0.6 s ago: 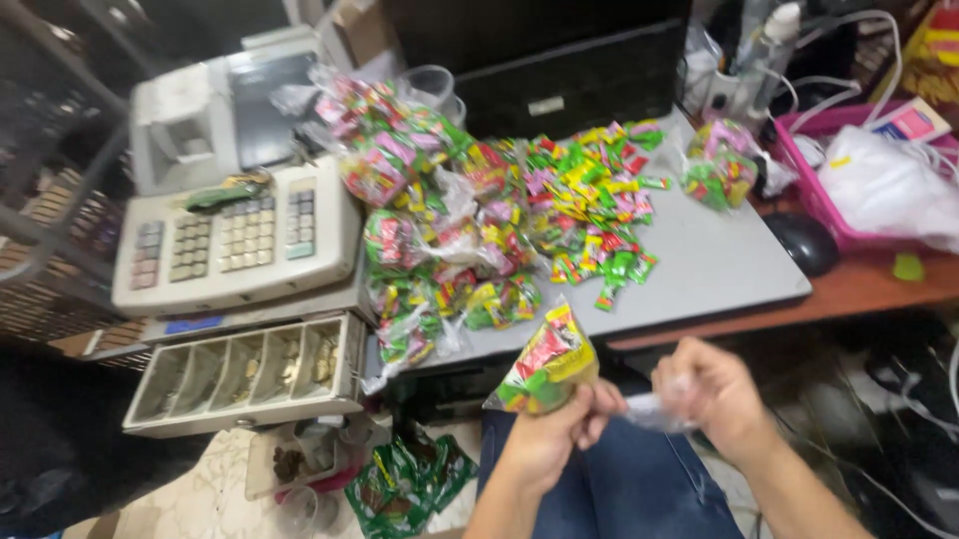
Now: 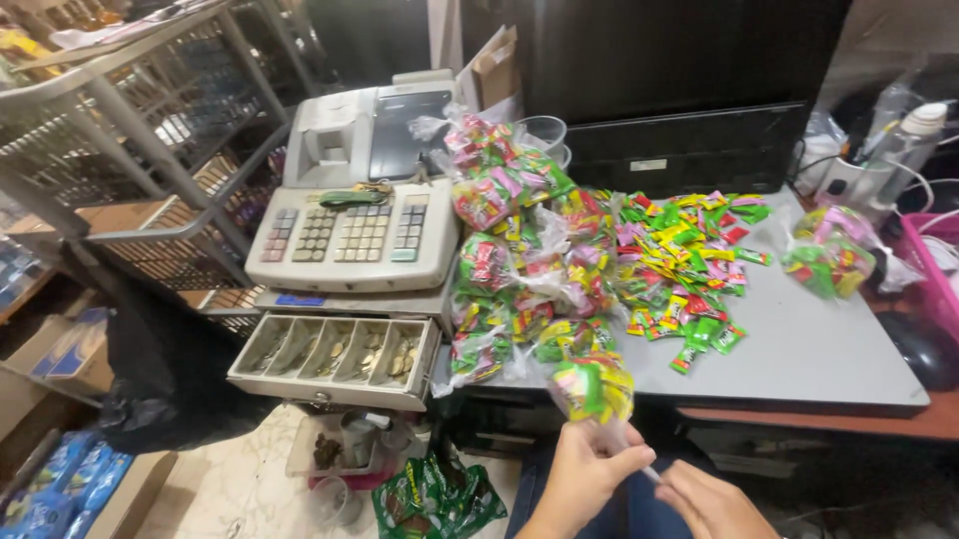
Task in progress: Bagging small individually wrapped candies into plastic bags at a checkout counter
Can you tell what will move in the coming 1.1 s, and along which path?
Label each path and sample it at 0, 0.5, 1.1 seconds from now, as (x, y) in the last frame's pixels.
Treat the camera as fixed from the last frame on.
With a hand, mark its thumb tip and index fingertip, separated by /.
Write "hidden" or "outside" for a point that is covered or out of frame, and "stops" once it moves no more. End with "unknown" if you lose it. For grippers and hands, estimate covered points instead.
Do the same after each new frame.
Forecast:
clear plastic bag of candies: (595, 394) (665, 450) (661, 516)
left hand: (649, 450)/(638, 450) (661, 456)/(674, 453) (653, 469)/(673, 448)
right hand: (660, 495)/(666, 495) (696, 477)/(686, 473) (676, 476)/(680, 456)

